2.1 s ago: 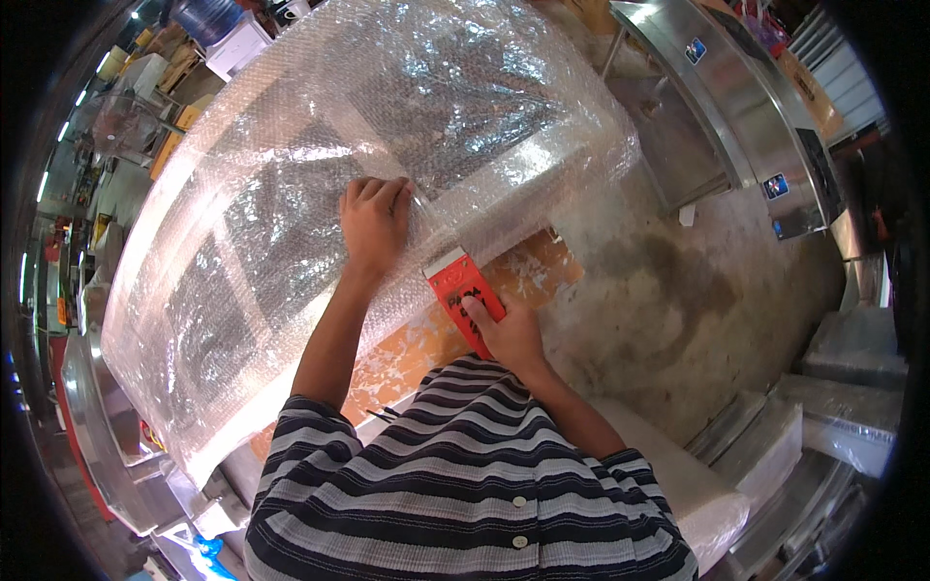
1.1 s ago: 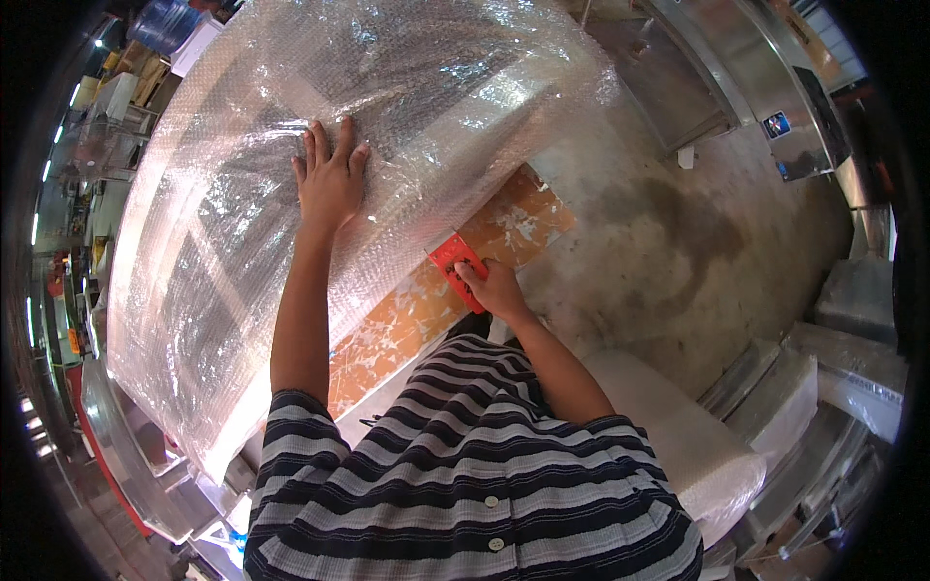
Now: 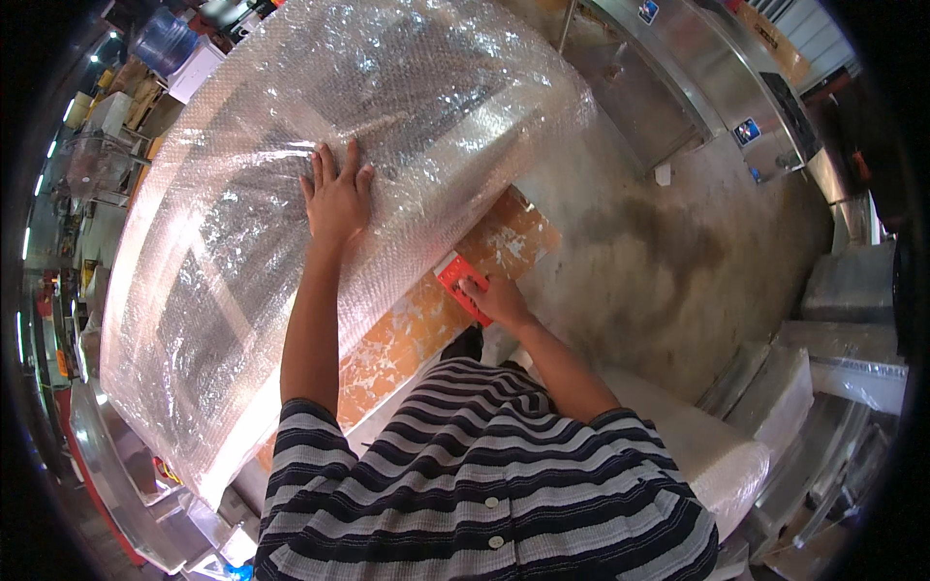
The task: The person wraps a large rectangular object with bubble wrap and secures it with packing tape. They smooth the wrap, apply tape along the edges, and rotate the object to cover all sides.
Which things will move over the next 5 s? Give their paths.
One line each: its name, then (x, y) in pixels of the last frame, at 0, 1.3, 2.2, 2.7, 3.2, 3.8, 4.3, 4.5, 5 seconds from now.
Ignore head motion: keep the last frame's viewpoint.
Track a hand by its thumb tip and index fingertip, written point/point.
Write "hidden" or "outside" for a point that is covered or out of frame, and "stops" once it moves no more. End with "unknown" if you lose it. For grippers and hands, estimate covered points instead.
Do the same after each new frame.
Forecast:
red tape dispenser: (464, 283) (570, 310) (625, 208) (582, 154) (562, 154) (540, 170) (537, 173) (546, 179) (556, 180)
right hand: (462, 284)/(482, 291) (576, 303)/(579, 321) (636, 221)/(630, 205) (594, 157)/(597, 174) (570, 153)/(571, 171) (546, 170)/(542, 179) (543, 178)/(538, 174) (553, 180)/(544, 177) (562, 192)/(566, 185)

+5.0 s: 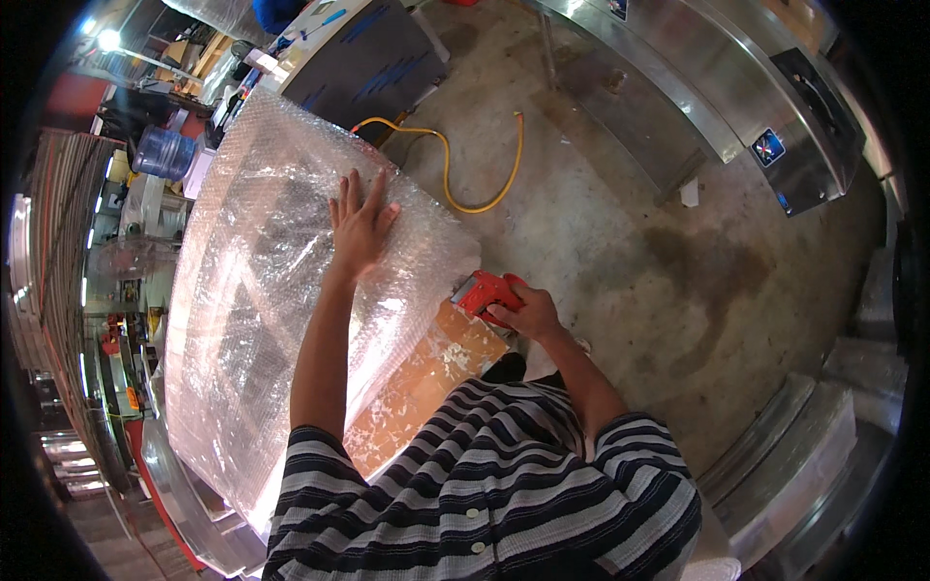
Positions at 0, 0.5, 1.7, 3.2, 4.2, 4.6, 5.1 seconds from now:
red tape dispenser: (488, 295) (500, 310) (484, 300) (576, 350) hidden hidden hidden
right hand: (491, 312)/(504, 295) (502, 316)/(520, 311) (483, 296)/(496, 299) (570, 345)/(589, 352) (507, 400)/(519, 392) (434, 451)/(447, 440) (422, 477)/(438, 473)

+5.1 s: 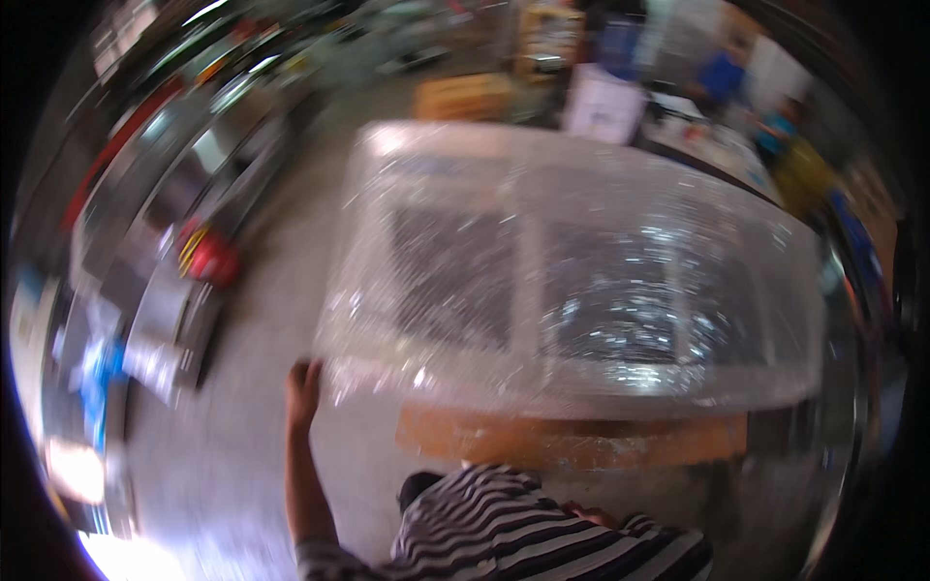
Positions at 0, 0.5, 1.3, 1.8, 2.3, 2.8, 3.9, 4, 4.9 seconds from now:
red tape dispenser: hidden (490, 541) (323, 502) (315, 486) (336, 446) (340, 406) (367, 405) stops
left hand: (315, 361)/(317, 375) (329, 362)/(330, 367) (316, 477)/(332, 480) (315, 460)/(319, 463) (340, 327)/(341, 327) (362, 301)/(364, 297) (366, 296)/(369, 260) (366, 295)/(369, 260) (374, 296)/(377, 260)
right hand: (578, 496)/(587, 501) (495, 535)/(498, 550) (309, 507)/(326, 516) (301, 491)/(331, 494) (327, 451)/(344, 462) (334, 411)/(345, 426) (361, 403)/(372, 411) (361, 403)/(372, 412) (365, 398)/(372, 419)

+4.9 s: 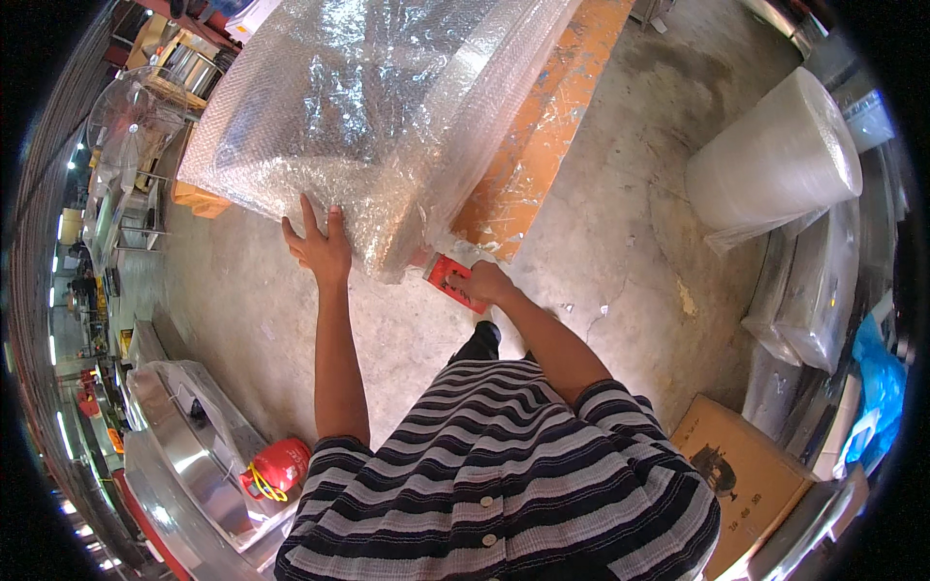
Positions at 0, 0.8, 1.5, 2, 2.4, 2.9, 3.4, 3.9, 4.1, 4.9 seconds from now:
red tape dispenser: (455, 280) (481, 321) (569, 337) (500, 340) (450, 303) (404, 286) (363, 286) (363, 293) (376, 292) (549, 340)
left hand: (337, 208)/(303, 196) (326, 208)/(296, 197) (445, 318)/(437, 290) (502, 304)/(504, 308) (490, 228)/(486, 223) (446, 202)/(465, 195) (454, 232)/(456, 216) (356, 268)/(377, 254) (352, 269)/(385, 257) (426, 329)/(422, 313)
right hand: (447, 281)/(474, 288) (473, 326)/(491, 318) (567, 337)/(579, 345) (495, 352)/(510, 340) (458, 306)/(438, 315) (425, 286)/(400, 283) (382, 285)/(360, 285) (363, 278)/(360, 291) (365, 288)/(379, 302) (552, 331)/(545, 351)

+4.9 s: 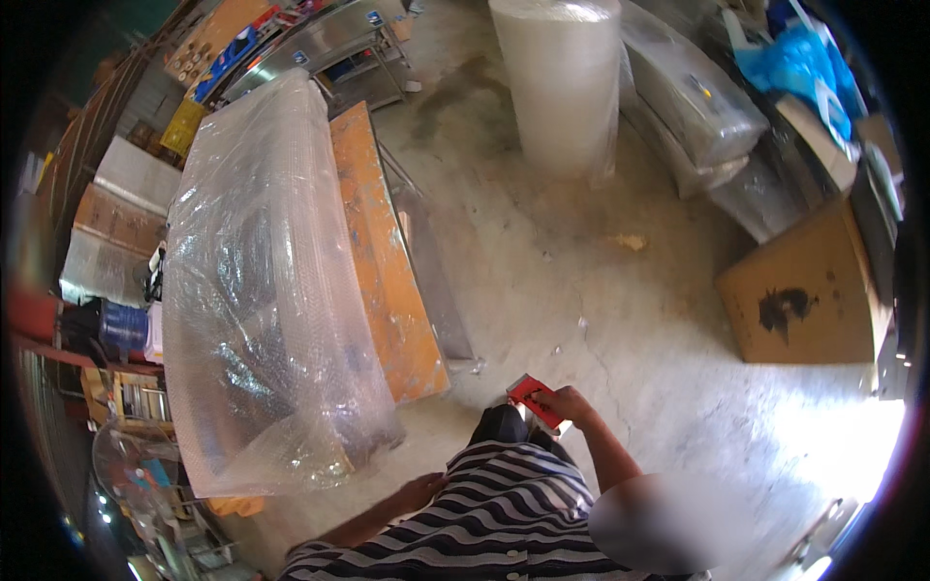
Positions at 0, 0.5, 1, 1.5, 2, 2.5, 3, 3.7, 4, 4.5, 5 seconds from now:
red tape dispenser: (539, 404) (499, 246) (442, 109) (383, 75) (334, 84) (330, 91) (325, 79) (322, 95) (314, 100) (308, 110) (305, 113)
left hand: (445, 482)/(437, 473) (463, 259)/(467, 263) (416, 117)/(426, 119) (366, 93)/(371, 96) (327, 108)/(330, 112) (343, 128)/(344, 133) (336, 98)/(332, 111) (317, 121)/(318, 124) (313, 125)/(320, 131) (321, 121)/(333, 128) (332, 101)/(337, 106)
right hand: (531, 397)/(547, 412) (499, 243)/(509, 255) (443, 104)/(454, 110) (384, 69)/(389, 74) (342, 78)/(338, 80) (337, 85)/(331, 87) (330, 70)/(322, 76) (330, 89)/(324, 88) (320, 97)/(314, 96) (311, 104)/(302, 109) (311, 106)/(302, 112)

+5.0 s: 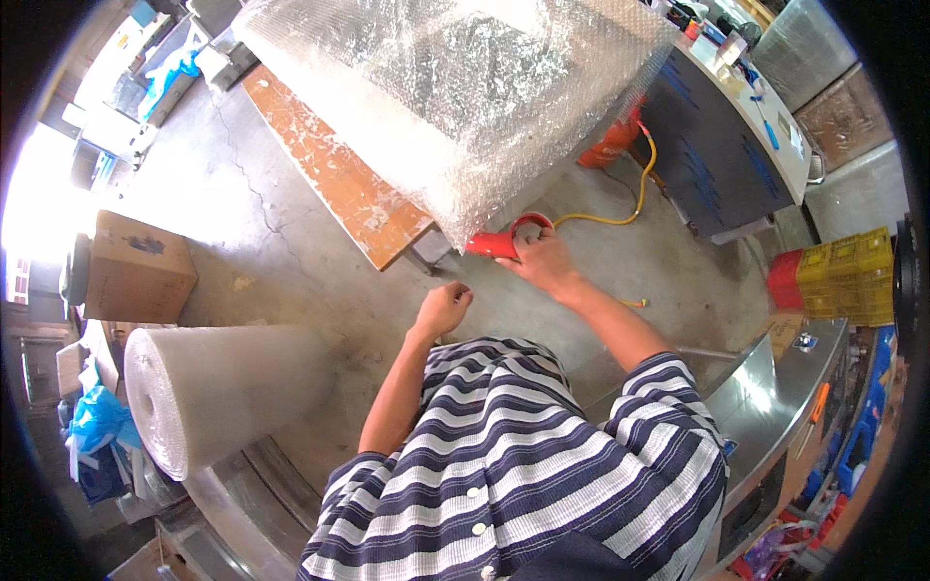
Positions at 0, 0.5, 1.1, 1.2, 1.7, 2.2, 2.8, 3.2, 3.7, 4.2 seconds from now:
red tape dispenser: (506, 240) (555, 204) (579, 242) (587, 274) (620, 407) (663, 305) (656, 226) (709, 206) (658, 159) (686, 243)
left hand: (469, 294)/(465, 292) (519, 242)/(506, 226) (530, 227)/(527, 214) (537, 214)/(537, 206) (609, 243)/(614, 216) (670, 270)/(691, 229) (598, 48)/(561, 14) (583, 13)/outside outside (373, 149)/(376, 156)
right hand: (503, 262)/(524, 246) (549, 223)/(570, 213) (581, 241)/(584, 259) (589, 272)/(587, 293) (627, 397)/(613, 402) (669, 294)/(655, 311) (660, 219)/(657, 236) (709, 197)/(704, 212) (658, 153)/(660, 165) (654, 230)/(656, 241)

